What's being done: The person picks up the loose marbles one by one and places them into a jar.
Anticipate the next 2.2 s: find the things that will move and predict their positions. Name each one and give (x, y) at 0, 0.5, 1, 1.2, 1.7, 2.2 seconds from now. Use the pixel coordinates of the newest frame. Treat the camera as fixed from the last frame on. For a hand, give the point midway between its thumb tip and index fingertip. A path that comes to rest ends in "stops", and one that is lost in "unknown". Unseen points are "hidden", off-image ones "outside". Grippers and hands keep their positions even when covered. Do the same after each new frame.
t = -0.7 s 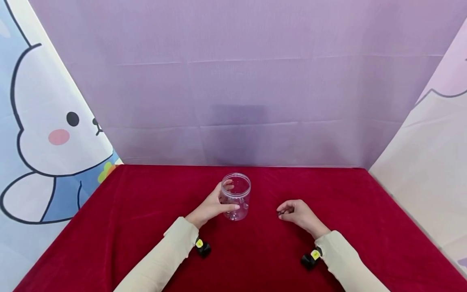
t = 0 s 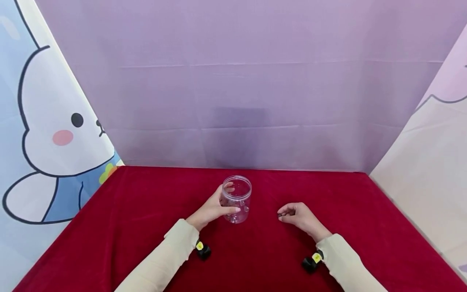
small dark glass marble: (279, 215) (278, 212) (276, 209) (276, 206) (273, 204) (270, 195)
right hand: (277, 217) (276, 214) (274, 211) (274, 208) (271, 205) (267, 197)

